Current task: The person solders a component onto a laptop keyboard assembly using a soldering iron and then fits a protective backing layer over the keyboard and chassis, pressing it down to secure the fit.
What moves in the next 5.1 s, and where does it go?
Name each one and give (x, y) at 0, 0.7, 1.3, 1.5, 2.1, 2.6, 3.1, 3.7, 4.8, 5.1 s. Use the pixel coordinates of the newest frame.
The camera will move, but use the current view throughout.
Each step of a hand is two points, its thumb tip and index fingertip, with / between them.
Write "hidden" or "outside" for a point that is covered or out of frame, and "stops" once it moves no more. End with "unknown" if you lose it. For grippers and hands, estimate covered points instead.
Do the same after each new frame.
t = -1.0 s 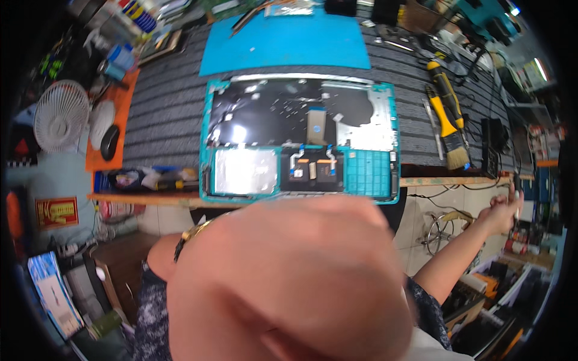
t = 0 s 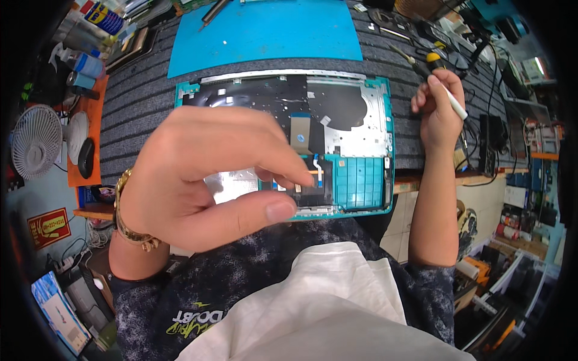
white-handled soldering iron: (433, 82) (427, 81) (426, 83) (425, 83) (422, 78) (421, 75) (421, 75) (419, 77) (400, 66) (394, 67)
left hand: (287, 234)/(305, 182) outside/(389, 353) (295, 119)/(321, 98) (331, 129)/(340, 101) (348, 162)/(349, 103) (353, 167)/(355, 105) (358, 167)/(359, 106) (355, 169)/(361, 103) (360, 175)/(359, 105) (357, 176)/(359, 103)
right hand: (430, 79)/(433, 73) (424, 79)/(428, 73) (420, 81)/(422, 70) (419, 82)/(423, 70) (413, 75)/(415, 65) (413, 71)/(414, 65) (411, 72)/(413, 64) (409, 73)/(412, 65) (391, 63)/(391, 57) (386, 65)/(385, 57)

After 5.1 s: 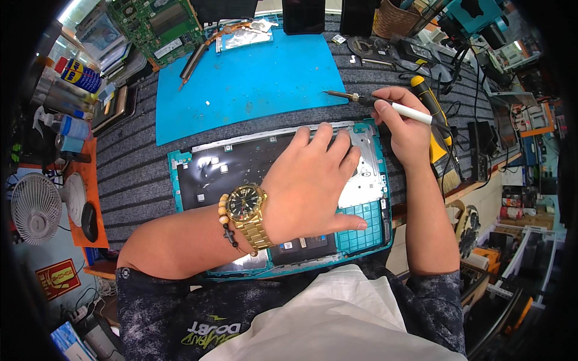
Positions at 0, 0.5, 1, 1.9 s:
white-handled soldering iron: (384, 104) (382, 104) (412, 114) (415, 142)
right hand: (376, 104)/(374, 94) (373, 103)/(372, 95) (403, 115)/(405, 101) (406, 139)/(407, 130)

